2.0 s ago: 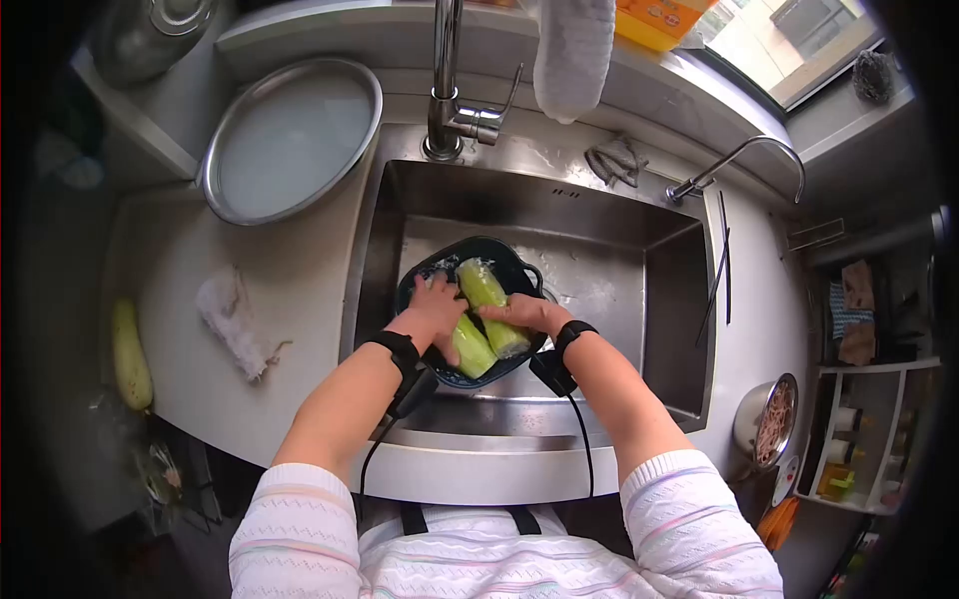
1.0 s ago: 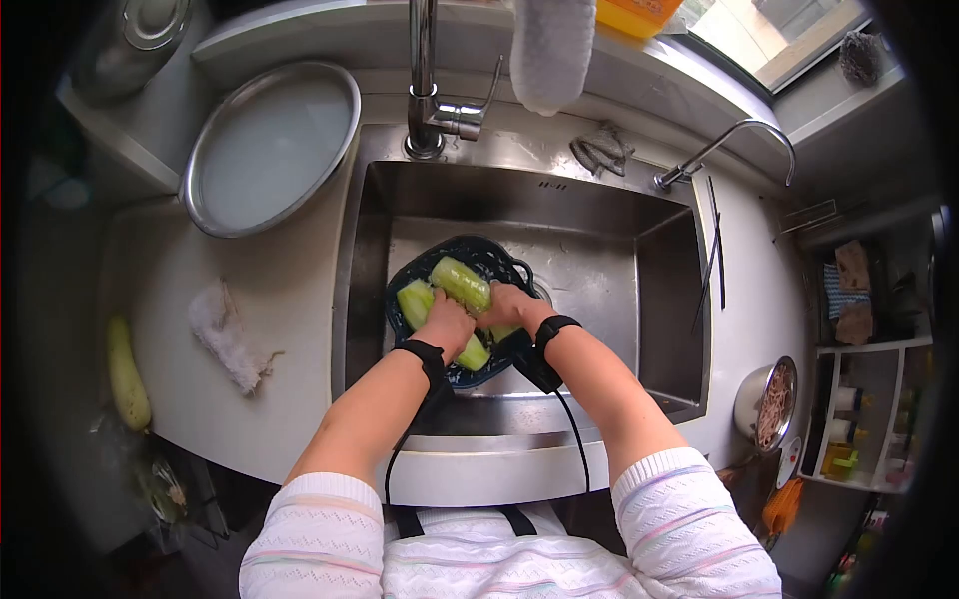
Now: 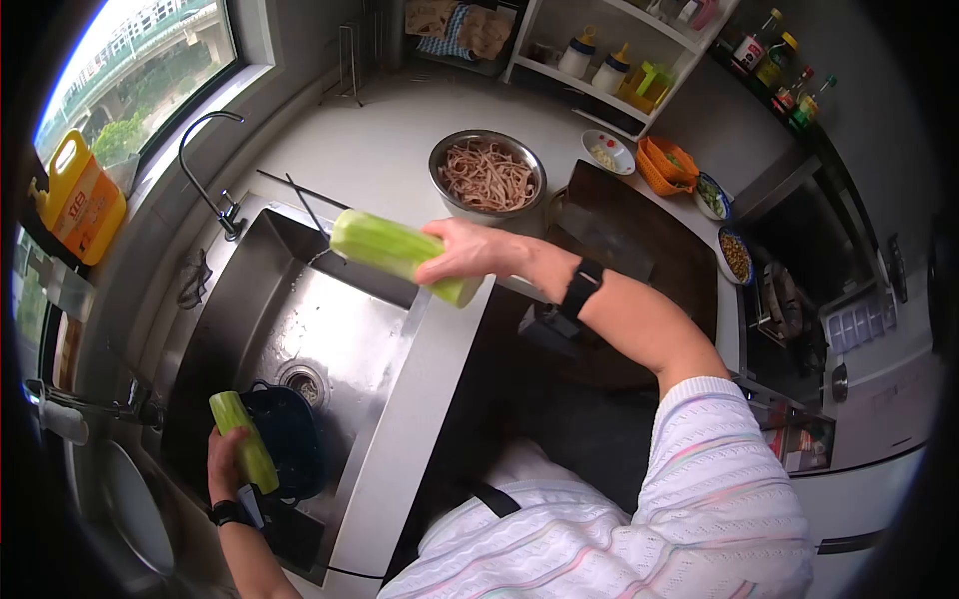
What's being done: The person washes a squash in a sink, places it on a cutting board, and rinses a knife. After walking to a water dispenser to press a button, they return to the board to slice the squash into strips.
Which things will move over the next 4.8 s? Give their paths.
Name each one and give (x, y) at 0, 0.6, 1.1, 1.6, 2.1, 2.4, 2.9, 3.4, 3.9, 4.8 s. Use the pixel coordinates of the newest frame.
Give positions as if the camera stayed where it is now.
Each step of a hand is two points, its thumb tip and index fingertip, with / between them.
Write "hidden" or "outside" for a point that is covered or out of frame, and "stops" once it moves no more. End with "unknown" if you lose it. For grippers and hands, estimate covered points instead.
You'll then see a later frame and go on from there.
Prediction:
long slender peeled squash: (405, 256) (650, 213) stops
thick peeled squash: (244, 442) (484, 176) (595, 183) stops
steel cleaver: (607, 244) (607, 244) (607, 244) (607, 244) (640, 265) (680, 285) (535, 302) (334, 321) (318, 319) (411, 232)
left hand: (242, 433)/(241, 421) (521, 180)/(494, 149) (599, 197)/(622, 183) (589, 186)/(623, 169) (580, 183)/(593, 155) (588, 255)/(593, 223) (293, 427)/(258, 417) (273, 429)/(274, 429) (268, 449)/(254, 448) (255, 393)/(248, 398)
right hand: (419, 281)/(416, 257) (658, 234)/(658, 211) (660, 224)/(660, 218) (680, 252)/(683, 231) (684, 301)/(676, 277) (724, 310)/(720, 297) (617, 306)/(610, 293) (352, 317)/(346, 314) (337, 313)/(332, 308) (492, 250)/(481, 234)

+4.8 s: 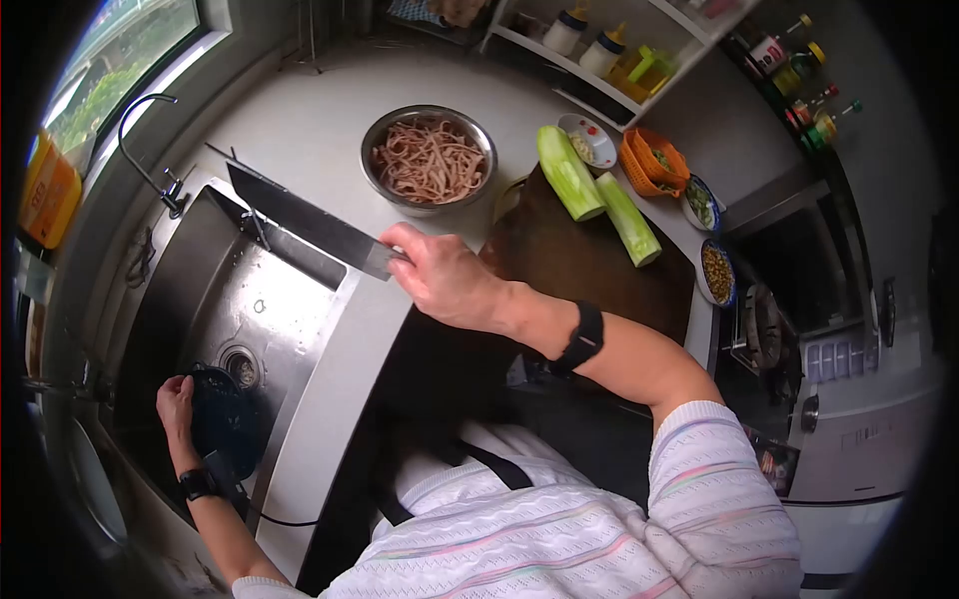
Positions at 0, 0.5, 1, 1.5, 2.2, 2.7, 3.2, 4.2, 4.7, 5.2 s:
long slender peeled squash: (628, 219) (628, 219) (627, 226) (662, 294) (656, 297) (654, 295) stops
steel cleaver: (322, 228) (704, 276) (688, 274) (686, 279) (682, 288) (681, 278) (665, 290) (675, 281) (667, 298) (693, 287)
left hand: (188, 377)/(183, 381) (615, 234)/(643, 211) (620, 227)/(629, 219) (645, 309)/(672, 284) (642, 322)/(662, 290) stops
right hand: (394, 261)/(384, 240) (720, 313)/(716, 306) (705, 306)/(704, 299) (707, 312)/(707, 310) (714, 319)/(716, 316) (713, 306)/(718, 302) (695, 314)/(697, 308) (707, 311)/(712, 309) (696, 321)/(698, 314) (718, 323)/(726, 325)

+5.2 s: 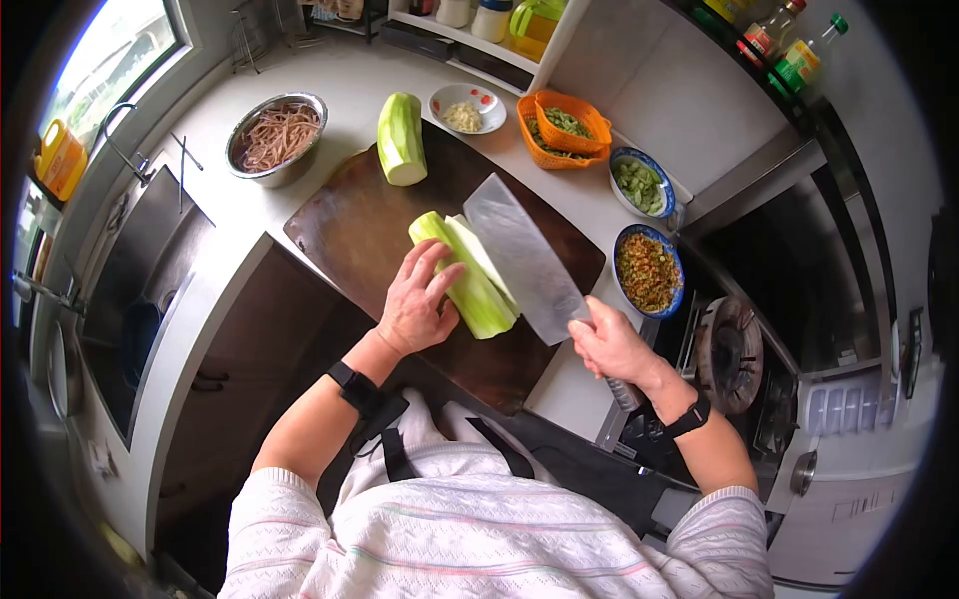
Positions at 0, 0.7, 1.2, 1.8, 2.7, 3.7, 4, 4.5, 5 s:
steel cleaver: (532, 267) (545, 210) hidden hidden hidden hidden hidden hidden hidden
left hand: (443, 303)/(461, 266) (456, 302)/(481, 256) (376, 425)/(377, 396) outside outside unknown
right hand: (571, 325)/(588, 331) (569, 259)/(578, 248) (562, 268)/(560, 252) (319, 565)/(311, 561) unknown

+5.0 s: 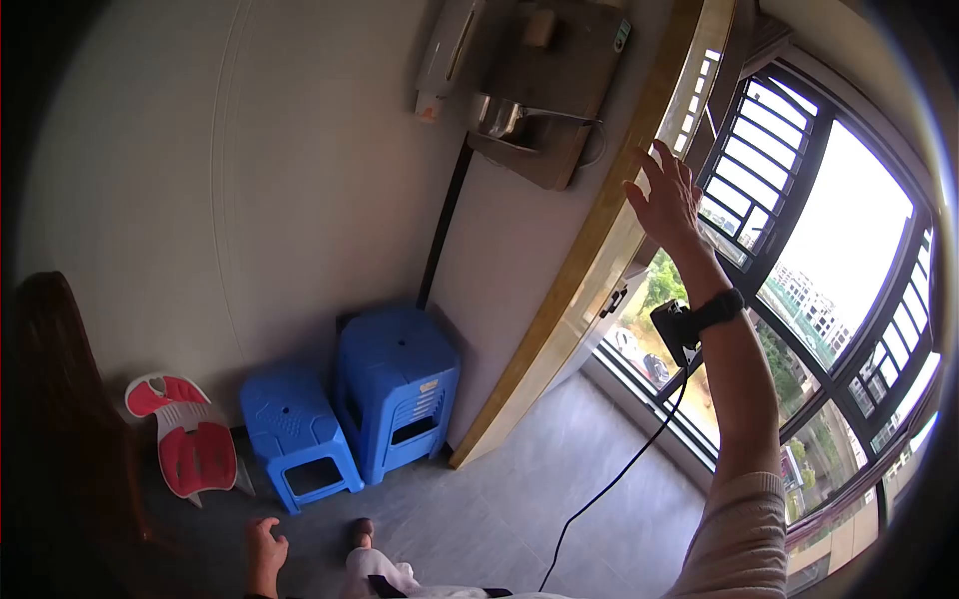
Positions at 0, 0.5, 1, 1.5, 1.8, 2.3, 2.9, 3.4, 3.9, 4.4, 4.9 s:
left hand: (279, 540)/(273, 524) (297, 408)/(297, 394) (297, 389)/(298, 378) (312, 392)/(313, 387) (315, 421)/(320, 409) (476, 529)/(489, 524) outside unknown
right hand: (632, 188)/(638, 149) (577, 69)/(583, 47) (573, 54)/(579, 35) (585, 66)/(593, 44) (533, 293)/(539, 266) outside unknown

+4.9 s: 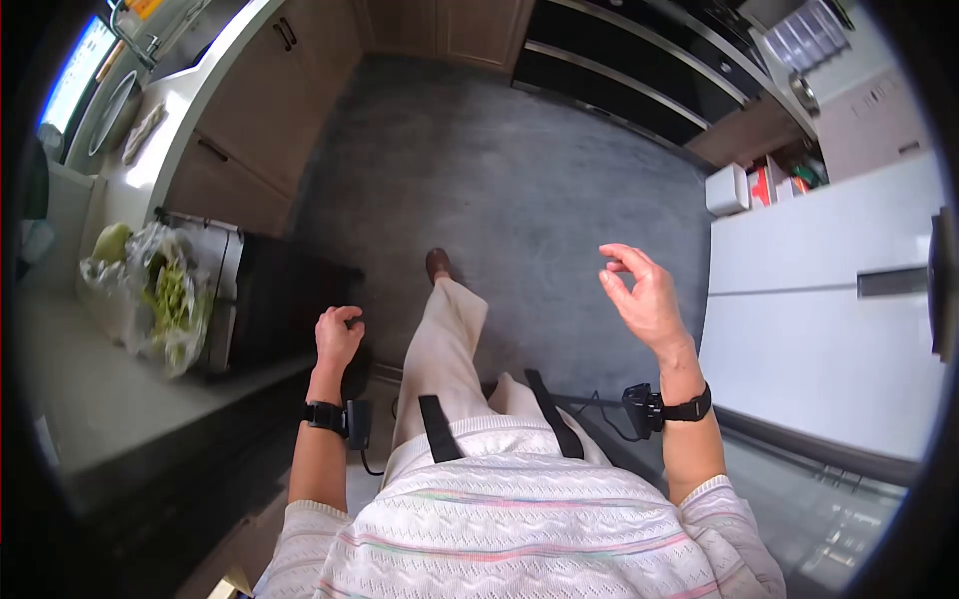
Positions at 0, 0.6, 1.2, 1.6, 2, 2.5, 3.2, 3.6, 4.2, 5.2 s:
small vegetable scrap: hidden hidden (462, 187) (432, 172) (393, 155) (306, 121) hidden hidden hidden hidden
left hand: (358, 325)/(357, 311) (404, 179)/(406, 178) (452, 200)/(453, 202) (462, 203)/(462, 203) (451, 190)/(452, 192) (311, 145)/(308, 143) (251, 97)/(250, 95) (316, 126)/(314, 131) (332, 159)/(331, 163) (323, 149)/(325, 148)
right hand: (605, 274)/(605, 251) (530, 136)/(529, 130) (547, 186)/(544, 183) (558, 187)/(554, 182) (553, 170)/(547, 165) (503, 108)/(493, 106) (435, 47)/(428, 45) (450, 60)/(448, 61) (459, 108)/(455, 107) (455, 72)/(452, 72)

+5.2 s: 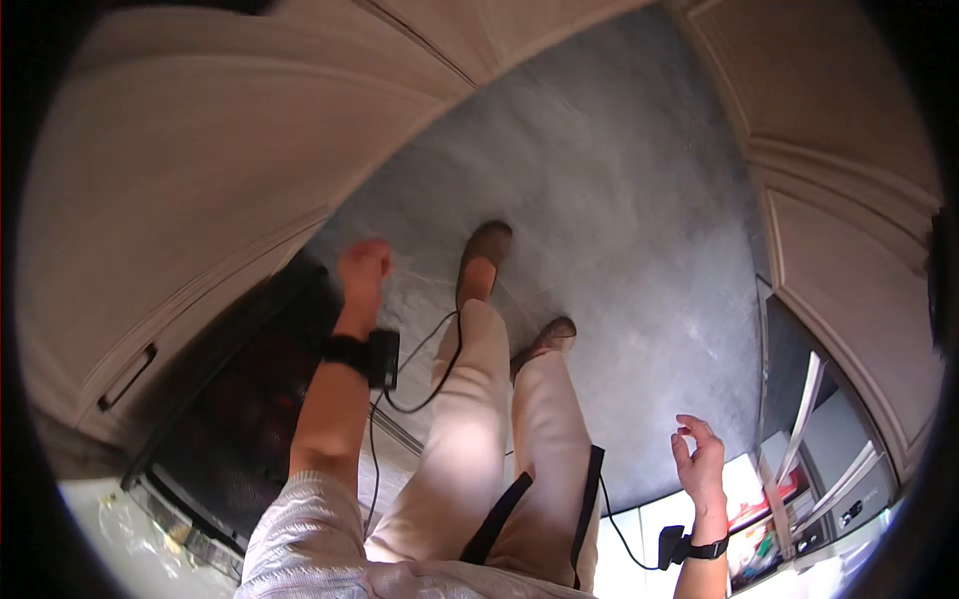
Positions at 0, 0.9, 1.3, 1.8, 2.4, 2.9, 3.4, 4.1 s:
left hand: (383, 251)/(387, 254) (161, 574)/(159, 570) unknown

